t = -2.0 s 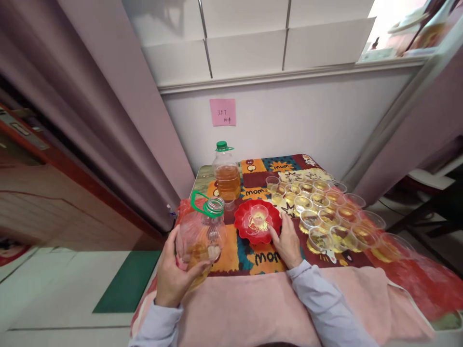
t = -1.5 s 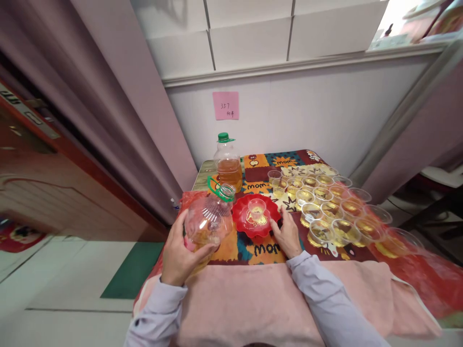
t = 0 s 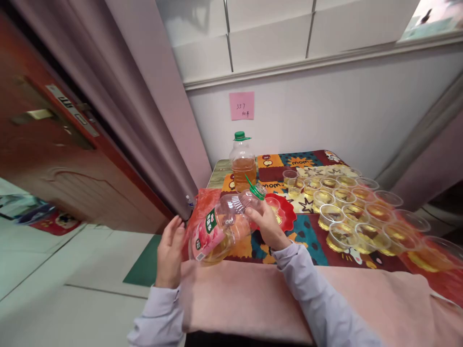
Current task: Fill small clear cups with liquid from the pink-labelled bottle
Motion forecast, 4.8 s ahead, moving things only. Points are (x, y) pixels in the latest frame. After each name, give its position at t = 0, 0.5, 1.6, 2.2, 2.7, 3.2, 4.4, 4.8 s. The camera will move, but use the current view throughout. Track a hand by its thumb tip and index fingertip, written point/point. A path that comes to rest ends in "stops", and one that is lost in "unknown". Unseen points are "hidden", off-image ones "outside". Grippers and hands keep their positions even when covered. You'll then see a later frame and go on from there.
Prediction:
pink-labelled clear bottle: (223, 225) (225, 223) (215, 224) (216, 218) stops
left hand: (185, 228)/(184, 217) (193, 232)/(200, 225) (170, 231)/(187, 218) (178, 225)/(185, 216) (183, 221)/(190, 213) stops
right hand: (244, 208)/(244, 196) (254, 206)/(250, 196) (258, 203)/(243, 203) stops

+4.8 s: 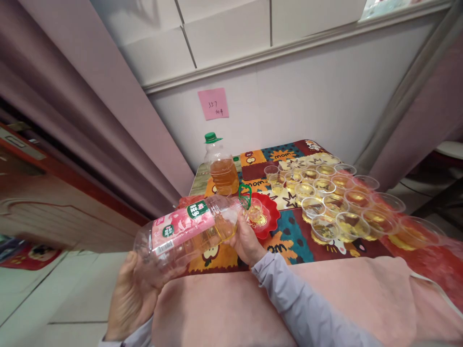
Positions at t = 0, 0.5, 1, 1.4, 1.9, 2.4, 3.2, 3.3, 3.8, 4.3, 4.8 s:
pink-labelled clear bottle: (187, 236) (187, 235) (187, 235) (194, 235) (199, 239) (194, 234) stops
small clear plastic cup: (255, 211) (255, 211) (255, 211) (255, 211) (255, 211) (248, 213) (253, 209) (257, 197) (280, 190) (280, 192) (281, 195)
left hand: (143, 250)/(161, 231) (142, 249)/(158, 230) (142, 251)/(161, 230) (140, 255)/(166, 236) (175, 268)/(165, 244) (171, 267)/(165, 248) stops
right hand: (238, 209)/(221, 210) (238, 208)/(220, 209) (238, 209)/(220, 210) (238, 210)/(226, 209) (223, 225)/(222, 207) (238, 216)/(240, 203) (249, 213)/(245, 197) (253, 200)/(252, 182) (279, 196)/(277, 178) (280, 198)/(280, 181) (245, 189)/(246, 184)

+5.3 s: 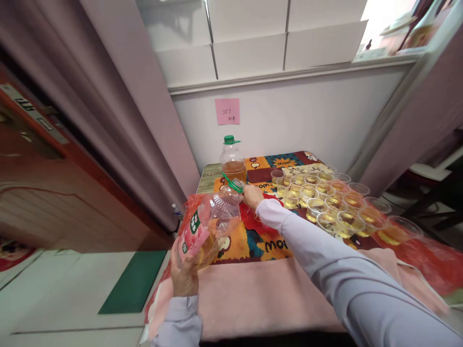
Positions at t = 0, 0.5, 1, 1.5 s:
small clear plastic cup: (242, 196) (263, 205) (263, 209) (265, 208)
right hand: (239, 192)/(240, 194) (268, 209)/(270, 209) (267, 210)/(270, 197) (240, 223)/(244, 202)

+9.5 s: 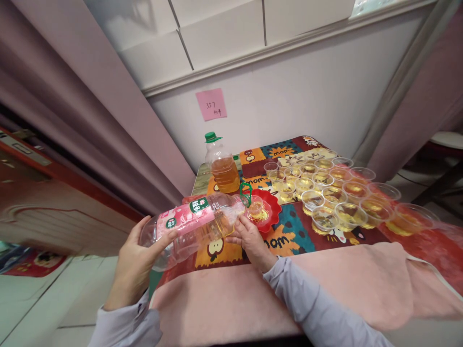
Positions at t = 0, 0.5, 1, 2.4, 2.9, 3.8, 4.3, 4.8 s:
pink-labelled clear bottle: (194, 225) (193, 227) (193, 229) (192, 231) (193, 233) (191, 235) (190, 221) (189, 220)
small clear plastic cup: (256, 207) (256, 207) (249, 207) (294, 202) (293, 206) stops
right hand: (234, 219)/(230, 212) (236, 222)/(236, 207) (231, 227)/(229, 213) (289, 208)/(285, 183) (291, 213)/(286, 189) (205, 257)/(217, 219) (202, 243)/(211, 205) (221, 259)/(214, 233)

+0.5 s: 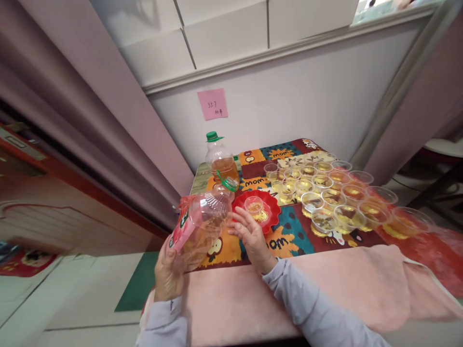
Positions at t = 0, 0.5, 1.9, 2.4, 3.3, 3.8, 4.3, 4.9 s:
pink-labelled clear bottle: (193, 227) (192, 229) (191, 231) (192, 233) (190, 235) (189, 221) (187, 219) (190, 207)
small clear plastic cup: (255, 208) (250, 208) (294, 203) (293, 207) stops
right hand: (236, 222)/(236, 208) (231, 227)/(229, 213) (289, 209)/(285, 184) (291, 214)/(286, 190) (204, 257)/(216, 219) (201, 243)/(211, 204) (219, 260)/(213, 233) (299, 277)/(287, 258)

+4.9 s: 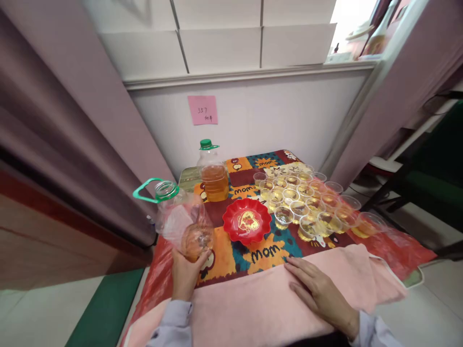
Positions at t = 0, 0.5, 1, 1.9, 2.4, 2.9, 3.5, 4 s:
left hand: (210, 249)/(186, 249) (207, 251)/(191, 246) (206, 248)/(193, 250) (210, 249)/(187, 241) (204, 256)/(184, 256) (239, 241)/(233, 231) (240, 222)/(230, 189) (230, 188)/(232, 143)
right hand: (294, 283)/(282, 266) (288, 281)/(278, 258) (286, 279)/(279, 260) (288, 279)/(281, 263) (289, 276)/(282, 257) (266, 251)/(261, 232) (267, 219)/(267, 187) (273, 170)/(273, 133)

